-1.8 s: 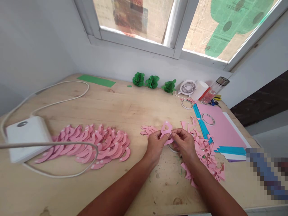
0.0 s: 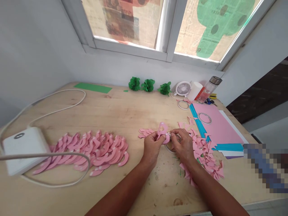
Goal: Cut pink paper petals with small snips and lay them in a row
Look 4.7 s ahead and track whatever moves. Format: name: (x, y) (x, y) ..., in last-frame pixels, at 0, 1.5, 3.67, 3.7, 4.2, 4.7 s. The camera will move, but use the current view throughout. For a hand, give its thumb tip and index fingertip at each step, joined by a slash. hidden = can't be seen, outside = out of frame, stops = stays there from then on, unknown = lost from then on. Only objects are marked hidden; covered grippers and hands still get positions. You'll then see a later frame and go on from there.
pink paper petal piece: (163, 131) (167, 134) (111, 151) (112, 150) (105, 154) hidden
left hand: (167, 136)/(167, 135) (167, 135)/(167, 138) (176, 151)/(175, 147) (176, 151)/(175, 147) (176, 152)/(178, 145) (166, 142)/(170, 140)
right hand: (173, 135)/(170, 135) (170, 136)/(169, 139) (114, 148)/(118, 152) (114, 147)/(118, 152) (108, 152)/(110, 158) (153, 119)/(153, 120)

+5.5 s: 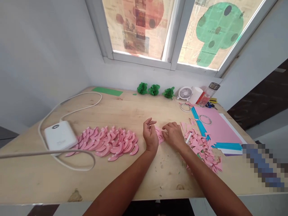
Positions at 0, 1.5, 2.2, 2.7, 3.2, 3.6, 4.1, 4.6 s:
pink paper petal piece: (160, 136) (164, 135) (164, 135) (165, 135) (165, 136) (165, 136) (165, 136) (168, 136)
small metal snips: (176, 145) (176, 145) (176, 145) (172, 132) stops
left hand: (152, 125)/(151, 119) (159, 125)/(158, 122) (164, 126)/(163, 128) (164, 126)/(163, 128) (164, 127)/(164, 129) (164, 127)/(163, 128) (165, 127)/(164, 128) (169, 131)/(168, 133)
right hand: (163, 132)/(163, 130) (166, 127)/(167, 128) (179, 125)/(177, 127) (175, 130)/(172, 129) (174, 131)/(172, 131) stops

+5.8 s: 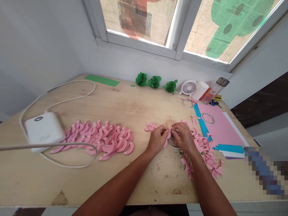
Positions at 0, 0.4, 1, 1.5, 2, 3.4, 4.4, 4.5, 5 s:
pink paper petal piece: (167, 137) (168, 137) (168, 139) (167, 140) (167, 141) (168, 140) (174, 139) stops
left hand: (170, 131)/(170, 134) (169, 132)/(171, 134) (169, 132)/(172, 134) (169, 133)/(171, 134) (169, 133)/(170, 135) (170, 131)/(169, 133) (172, 141)/(174, 143) stops

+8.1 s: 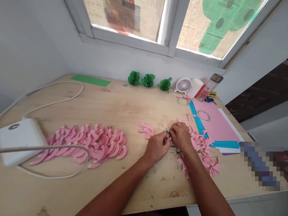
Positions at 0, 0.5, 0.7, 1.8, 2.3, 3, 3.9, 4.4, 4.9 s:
pink paper petal piece: (170, 139) (170, 139) (170, 139) (171, 139) (165, 136) (163, 138) (161, 137) (163, 131) (163, 132)
left hand: (168, 140)/(169, 143) (168, 140)/(170, 142) (167, 140)/(169, 142) (167, 140)/(170, 142) (167, 135)/(167, 139) (165, 131)/(162, 130) (164, 132)/(161, 125) (165, 134)/(164, 128) (165, 134)/(164, 125)

